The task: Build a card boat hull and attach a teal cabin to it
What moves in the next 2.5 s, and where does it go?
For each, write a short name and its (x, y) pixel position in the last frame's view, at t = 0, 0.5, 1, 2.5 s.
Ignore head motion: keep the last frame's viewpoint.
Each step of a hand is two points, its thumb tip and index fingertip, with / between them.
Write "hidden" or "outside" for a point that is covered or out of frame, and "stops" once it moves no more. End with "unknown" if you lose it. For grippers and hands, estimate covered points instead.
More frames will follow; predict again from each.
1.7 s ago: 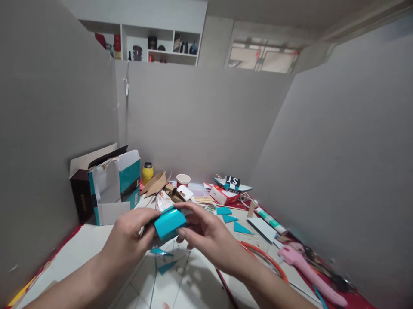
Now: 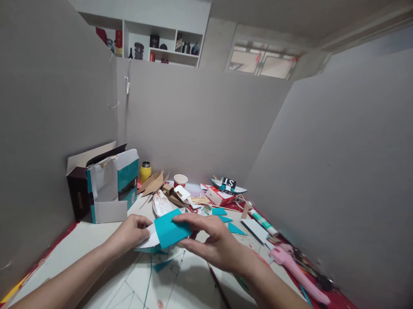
teal folded card cabin: (172, 228) (173, 212) (173, 225) (206, 281)
white and teal card boat hull: (152, 240) (164, 244) stops
left hand: (159, 233)/(159, 234) (155, 206)/(159, 211) (167, 225)/(170, 231) (209, 288)/(203, 255)
right hand: (181, 244)/(173, 223) (179, 230)/(176, 213) (180, 255)/(174, 233) outside/(201, 261)

